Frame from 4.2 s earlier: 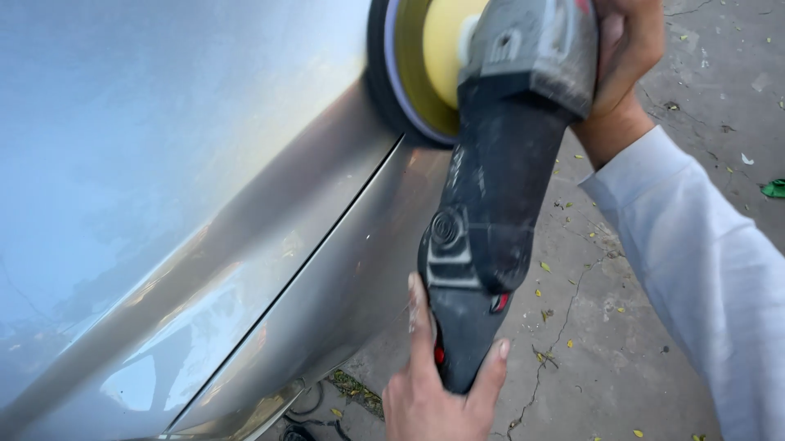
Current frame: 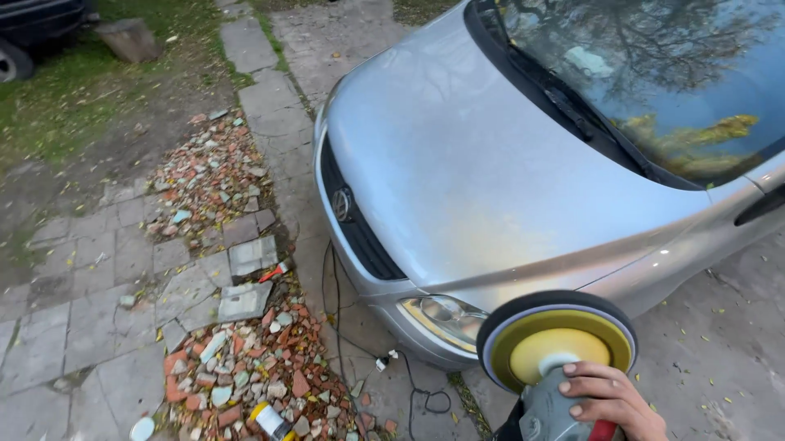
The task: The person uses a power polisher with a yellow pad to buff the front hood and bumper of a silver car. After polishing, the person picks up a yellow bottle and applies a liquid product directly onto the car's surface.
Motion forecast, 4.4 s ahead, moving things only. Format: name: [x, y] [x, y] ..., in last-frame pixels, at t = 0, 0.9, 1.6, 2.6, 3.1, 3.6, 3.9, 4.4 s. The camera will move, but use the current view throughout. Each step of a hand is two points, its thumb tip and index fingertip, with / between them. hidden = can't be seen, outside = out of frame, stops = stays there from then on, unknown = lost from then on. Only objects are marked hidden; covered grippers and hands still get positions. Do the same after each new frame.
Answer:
power polisher with yellow and black pad: [556, 386] [444, 321] outside [257, 320] stops
yellow bottle with white label: [272, 423] [272, 423] [272, 423] [272, 423] outside outside [238, 437] [240, 359]

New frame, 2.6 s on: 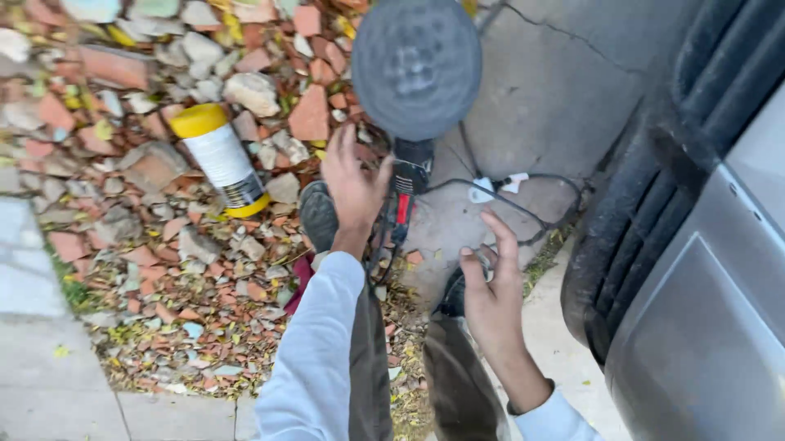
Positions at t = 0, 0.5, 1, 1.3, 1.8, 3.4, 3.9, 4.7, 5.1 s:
yellow bottle with white label: [222, 160] [250, 157] [307, 194] [438, 248] hidden hidden hidden hidden hidden
left hand: [382, 161]/[340, 129] [266, 173]/[223, 167] [317, 201]/[297, 188] [371, 261]/[388, 226] unknown
right hand: [463, 252]/[479, 210] [407, 284]/[418, 238] [422, 311]/[444, 273] outside/[596, 418] unknown

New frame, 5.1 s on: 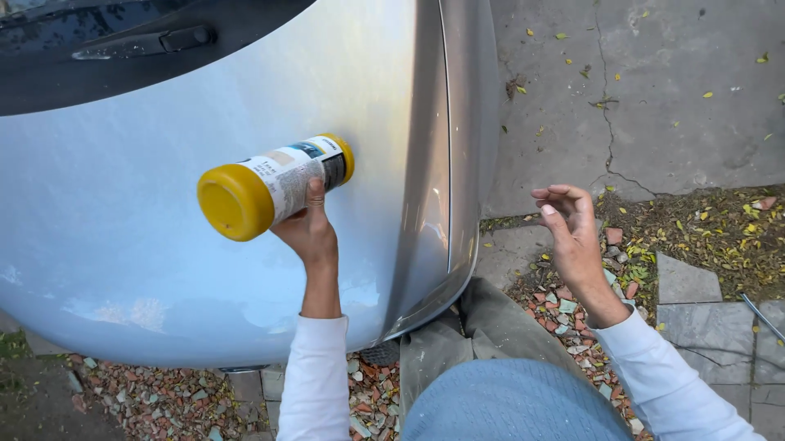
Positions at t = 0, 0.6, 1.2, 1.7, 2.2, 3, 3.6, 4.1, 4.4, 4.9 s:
yellow bottle with white label: [280, 184] [320, 14] [297, 75] [344, 28] [230, 72] [332, 274] [337, 373] outside outside outside
left hand: [326, 170]/[277, 161] [353, 0]/outside [344, 87]/[288, 69] outside [271, 54]/[211, 60] [366, 250]/[325, 252] [353, 336]/[317, 357] [293, 438]/outside outside outside
right hand: [547, 206]/[553, 188] [557, 225]/[564, 200] [558, 225]/[566, 201] [562, 216]/[569, 199] [565, 215]/[572, 196] [555, 212]/[560, 192] [449, 241]/[448, 216] [317, 326]/[309, 299] [243, 376]/[225, 353] [223, 386]/[200, 362]

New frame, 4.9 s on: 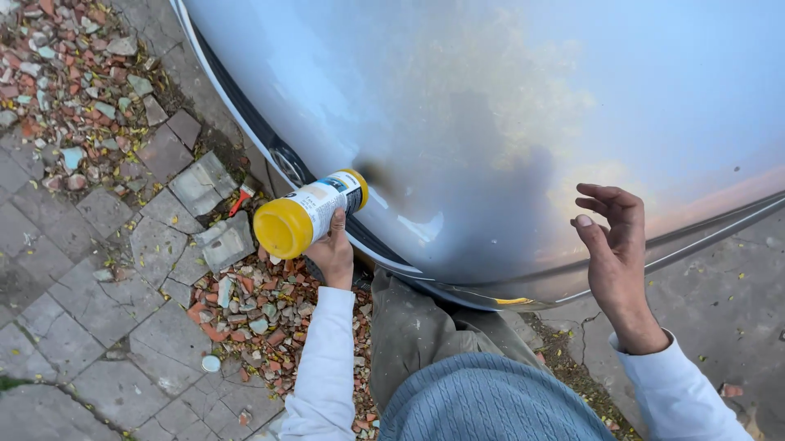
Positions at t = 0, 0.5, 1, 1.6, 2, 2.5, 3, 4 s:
yellow bottle with white label: [312, 211] [423, 160] [542, 109] [709, 51] outside outside [412, 6] [271, 159]
left hand: [341, 213]/[305, 201] [456, 170]/[434, 143] [565, 147]/[562, 103] [700, 104]/[720, 56] [689, 40]/outside outside [447, 39]/outside [297, 150]/[266, 144]
right hand: [581, 225]/[599, 192] [638, 241]/[659, 223] [692, 283]/[714, 272] [686, 316]/[705, 308] [684, 323]/[703, 313] [663, 302]/[684, 291] [593, 223]/[621, 203] [545, 149]/[568, 115]

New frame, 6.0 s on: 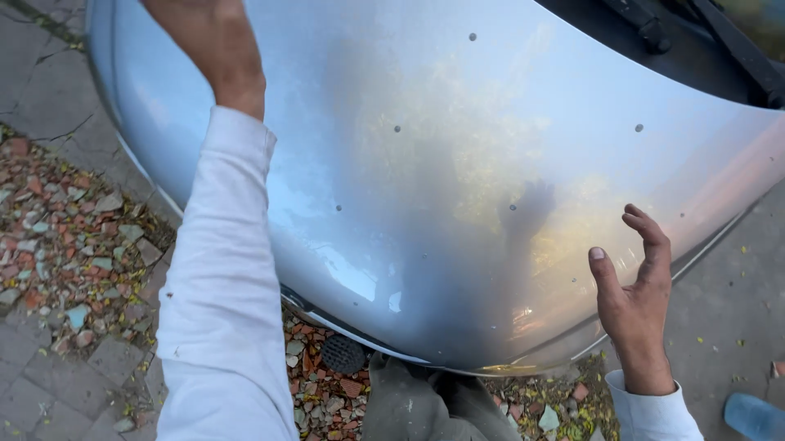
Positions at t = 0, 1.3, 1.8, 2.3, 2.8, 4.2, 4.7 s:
yellow bottle with white label: hidden [81, 285] [162, 140] [181, 85] [213, 1] outside outside
right hand: [593, 256]/[622, 219] [410, 244]/[420, 214] [362, 313]/[389, 287] [352, 243]/[388, 227] [348, 171]/[385, 161] [367, 139]/[405, 132] [363, 141]/[402, 131]

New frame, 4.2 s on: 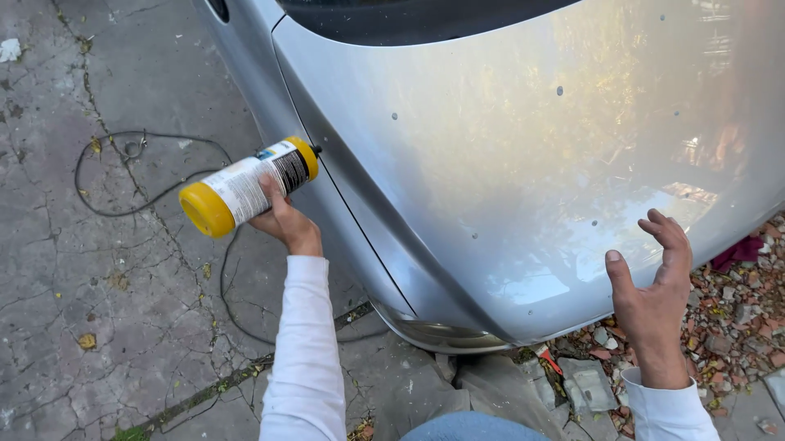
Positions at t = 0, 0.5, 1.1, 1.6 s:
yellow bottle with white label: [249, 186] [319, 247] [349, 292] [298, 283]
left hand: [271, 183]/[239, 185] [346, 244]/[310, 241] [379, 289]/[339, 282] [310, 299]/[275, 298]
right hand: [614, 262]/[641, 227] [617, 268]/[642, 231] [632, 288]/[659, 251] outside

